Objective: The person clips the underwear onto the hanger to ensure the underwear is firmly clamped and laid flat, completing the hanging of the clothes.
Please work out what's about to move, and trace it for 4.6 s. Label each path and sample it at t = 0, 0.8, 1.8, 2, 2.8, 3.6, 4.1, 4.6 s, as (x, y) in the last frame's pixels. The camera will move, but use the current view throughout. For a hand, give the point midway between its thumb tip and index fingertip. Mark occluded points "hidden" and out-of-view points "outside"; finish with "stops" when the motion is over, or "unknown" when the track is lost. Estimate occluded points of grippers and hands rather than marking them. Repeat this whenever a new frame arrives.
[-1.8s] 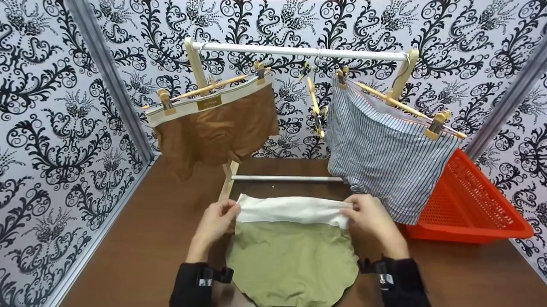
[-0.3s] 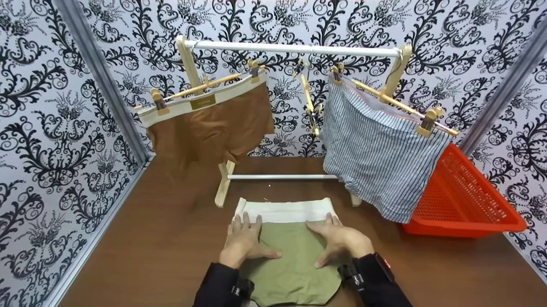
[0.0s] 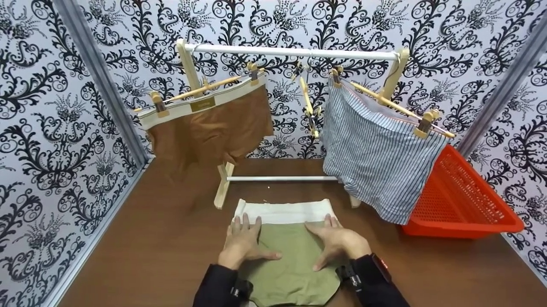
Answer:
wooden clip hanger: (308, 99) (308, 99) (308, 99) (308, 99) (307, 98) (308, 95) (310, 92) (306, 111)
left hand: (270, 238) (269, 237) (285, 132) (289, 118) (305, 95) (307, 93) (308, 92) (303, 101)
right hand: (312, 248) (312, 225) (320, 124) (321, 122) (319, 123) (318, 124) (320, 126) (323, 148)

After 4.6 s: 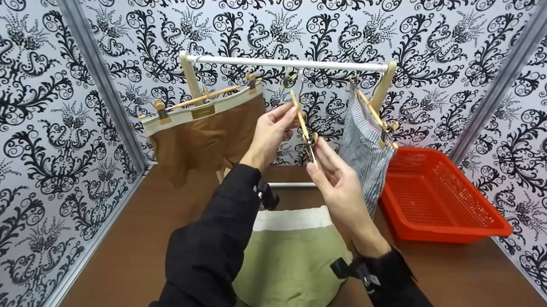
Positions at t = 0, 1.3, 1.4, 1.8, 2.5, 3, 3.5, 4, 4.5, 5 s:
wooden clip hanger: (301, 119) (290, 154) (288, 158) (292, 162) (285, 182) (285, 195) (287, 203) (288, 207) (291, 206) (294, 206)
left hand: (298, 109) (288, 155) (286, 158) (237, 157) (234, 181) (242, 198) (248, 205) (250, 207) (253, 206) (257, 206)
right hand: (316, 153) (333, 170) (331, 171) (333, 171) (322, 179) (322, 192) (323, 201) (322, 207) (325, 206) (329, 206)

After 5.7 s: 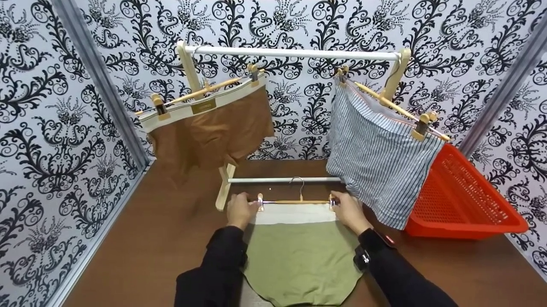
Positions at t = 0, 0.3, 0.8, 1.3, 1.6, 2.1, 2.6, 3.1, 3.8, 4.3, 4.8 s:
left hand: (256, 203) (254, 207) (255, 212) (256, 216) (255, 216) (258, 216) (260, 215) (256, 210) (256, 208) stops
right hand: (336, 202) (331, 198) (278, 200) (263, 206) (263, 206) (262, 207) (261, 201) (260, 199) (261, 197) (264, 192) (263, 191)

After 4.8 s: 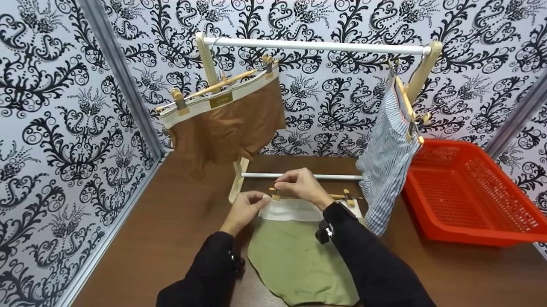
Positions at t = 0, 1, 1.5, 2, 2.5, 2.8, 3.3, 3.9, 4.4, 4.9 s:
green underwear with white waistband: (304, 250) (305, 250) (307, 250) (311, 248) (312, 250) (313, 249) (316, 250) (323, 251) stops
wooden clip hanger: (315, 194) (320, 198) (322, 197) (311, 198) (311, 200) (311, 200) (312, 199) (307, 200) stops
left hand: (271, 201) (271, 196) (269, 197) (265, 199) (267, 196) (279, 191) (325, 200) (342, 205) stops
right hand: (277, 187) (272, 191) (278, 184) (323, 178) (360, 203) (362, 211) (360, 212) (359, 215) (356, 221) (352, 219)

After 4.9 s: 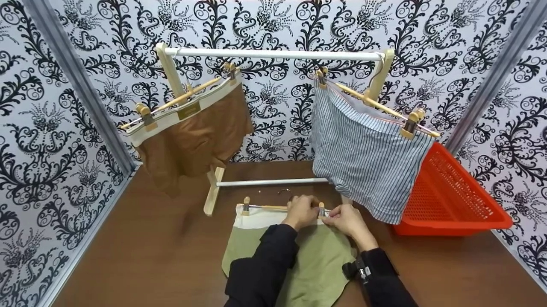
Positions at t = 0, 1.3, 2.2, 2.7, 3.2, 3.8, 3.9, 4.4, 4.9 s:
wooden clip hanger: (283, 208) (280, 201) stops
left hand: (320, 209) (318, 186) (318, 183) (315, 180) (316, 181) (318, 184) stops
right hand: (328, 221) (330, 195) (335, 191) (331, 195) (332, 193) (333, 189) (334, 188) (330, 191) (323, 197)

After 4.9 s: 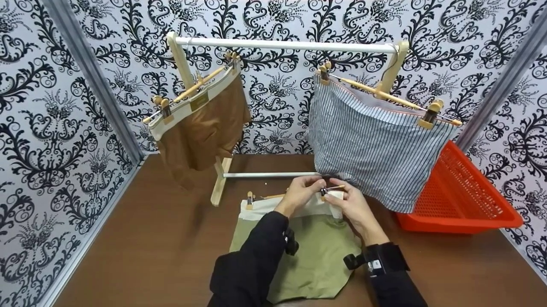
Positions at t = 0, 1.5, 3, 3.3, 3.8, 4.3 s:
green underwear with white waistband: (303, 244) (300, 246) (304, 217) (299, 203) (309, 172) (294, 144)
wooden clip hanger: (283, 195) (295, 198) (298, 169) (301, 159) (303, 120) (303, 89)
left hand: (325, 182) (293, 200) (276, 167) (281, 152) (292, 111) (293, 74)
right hand: (330, 191) (327, 191) (331, 178) (333, 175) (337, 145) (328, 110)

